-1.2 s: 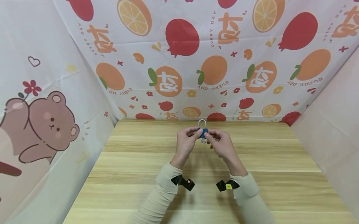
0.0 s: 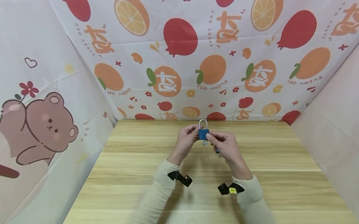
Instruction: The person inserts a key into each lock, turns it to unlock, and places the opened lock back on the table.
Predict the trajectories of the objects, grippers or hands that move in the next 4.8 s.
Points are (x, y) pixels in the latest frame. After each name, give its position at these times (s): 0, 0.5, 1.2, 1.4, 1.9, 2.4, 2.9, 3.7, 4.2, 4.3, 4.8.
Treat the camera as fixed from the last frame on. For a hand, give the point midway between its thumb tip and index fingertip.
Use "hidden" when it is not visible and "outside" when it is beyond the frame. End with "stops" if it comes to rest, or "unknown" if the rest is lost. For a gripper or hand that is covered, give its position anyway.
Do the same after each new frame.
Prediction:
blue padlock with key in it: (204, 134) (201, 138) (200, 141) (199, 141) (199, 142) (198, 142) (198, 141) (199, 139) (201, 135) stops
left hand: (193, 127) (196, 128) (194, 132) (195, 132) (193, 133) (193, 133) (191, 133) (190, 129) (190, 133) (190, 134) (192, 136)
right hand: (198, 134) (196, 139) (194, 141) (194, 141) (193, 142) (192, 142) (192, 142) (193, 139) (195, 135) stops

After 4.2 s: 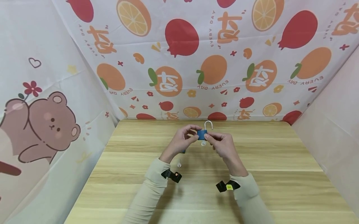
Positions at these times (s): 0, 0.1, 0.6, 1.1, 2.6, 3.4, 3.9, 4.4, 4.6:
blue padlock with key in it: (203, 134) (202, 134) (202, 135) (201, 138) (202, 148) stops
left hand: (191, 133) (191, 134) (193, 136) (192, 140) (190, 149) stops
right hand: (196, 135) (196, 134) (196, 134) (194, 138) (195, 150) stops

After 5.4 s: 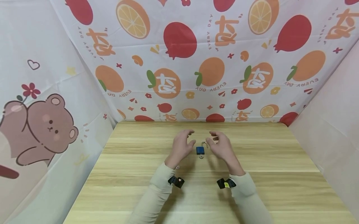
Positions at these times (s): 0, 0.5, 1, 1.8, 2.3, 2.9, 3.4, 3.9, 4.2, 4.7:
left hand: (186, 137) (178, 140) (172, 148) (167, 166) (166, 168) (163, 166) stops
right hand: (198, 136) (200, 133) (200, 134) (201, 138) (202, 139) stops

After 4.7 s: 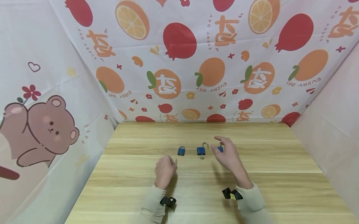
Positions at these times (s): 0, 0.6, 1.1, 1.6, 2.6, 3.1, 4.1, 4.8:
small silver key: (176, 162) (176, 151) (179, 143) (182, 139) (188, 138) (190, 137) (195, 137) (195, 137)
left hand: (164, 169) (166, 154) (168, 146) (172, 142) (178, 140) (180, 139) (184, 140) (185, 140)
right hand: (203, 141) (204, 140) (201, 137) (200, 137) (193, 137) (190, 137) (185, 137) (186, 137)

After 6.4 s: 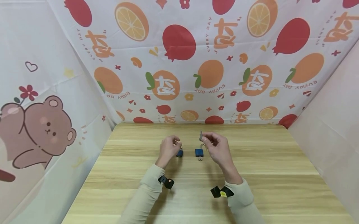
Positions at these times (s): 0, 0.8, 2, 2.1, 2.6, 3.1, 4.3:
small blue padlock: (179, 152) (180, 153) (180, 152) (181, 152) (180, 152) (177, 144) (181, 130)
small silver key: (201, 136) (203, 136) (206, 137) (206, 137) (208, 137) (207, 137) (203, 137)
left hand: (171, 142) (170, 149) (170, 153) (170, 153) (171, 154) (169, 144) (172, 128)

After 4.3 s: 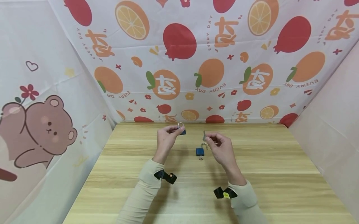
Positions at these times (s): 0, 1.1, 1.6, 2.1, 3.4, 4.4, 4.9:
small blue padlock: (182, 129) (190, 128) (192, 129) stops
small silver key: (204, 136) (195, 141) (193, 140) (193, 140) (197, 136) stops
left hand: (173, 128) (180, 126) (183, 126) stops
right hand: (197, 137) (187, 142) (185, 141) (185, 140) (187, 136) stops

